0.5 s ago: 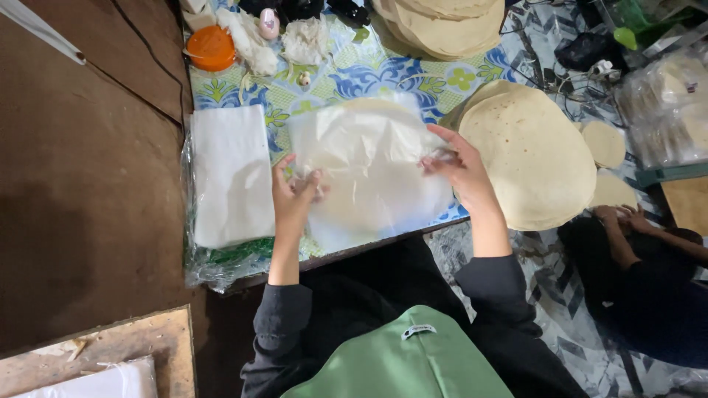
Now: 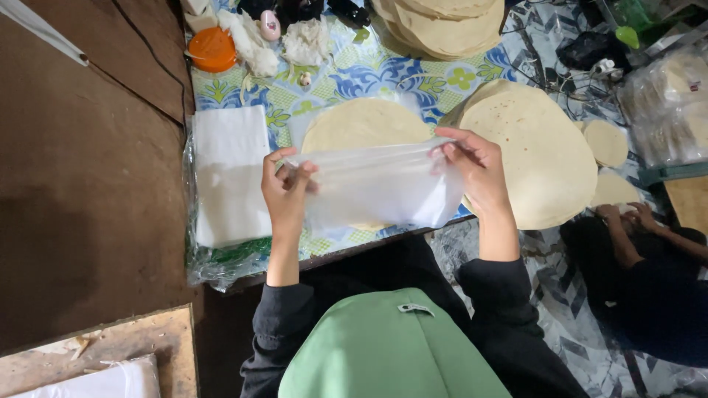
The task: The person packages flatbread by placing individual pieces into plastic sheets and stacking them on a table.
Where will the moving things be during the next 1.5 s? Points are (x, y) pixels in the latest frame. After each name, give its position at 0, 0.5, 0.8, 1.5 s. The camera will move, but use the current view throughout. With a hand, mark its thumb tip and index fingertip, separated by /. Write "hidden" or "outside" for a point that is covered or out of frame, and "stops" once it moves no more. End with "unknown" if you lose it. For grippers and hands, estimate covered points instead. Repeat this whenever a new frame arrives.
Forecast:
clear plastic sheet: (376, 185) (368, 182) (417, 155) (416, 150)
clear plastic sheet: hidden hidden (267, 188) (196, 189)
left hand: (311, 164)/(291, 153) (301, 174)/(267, 153) (203, 184)/(198, 164) (271, 174)/(229, 140)
right hand: (443, 148)/(437, 132) (438, 141)/(427, 126) (507, 133)/(500, 106) (447, 168)/(431, 116)

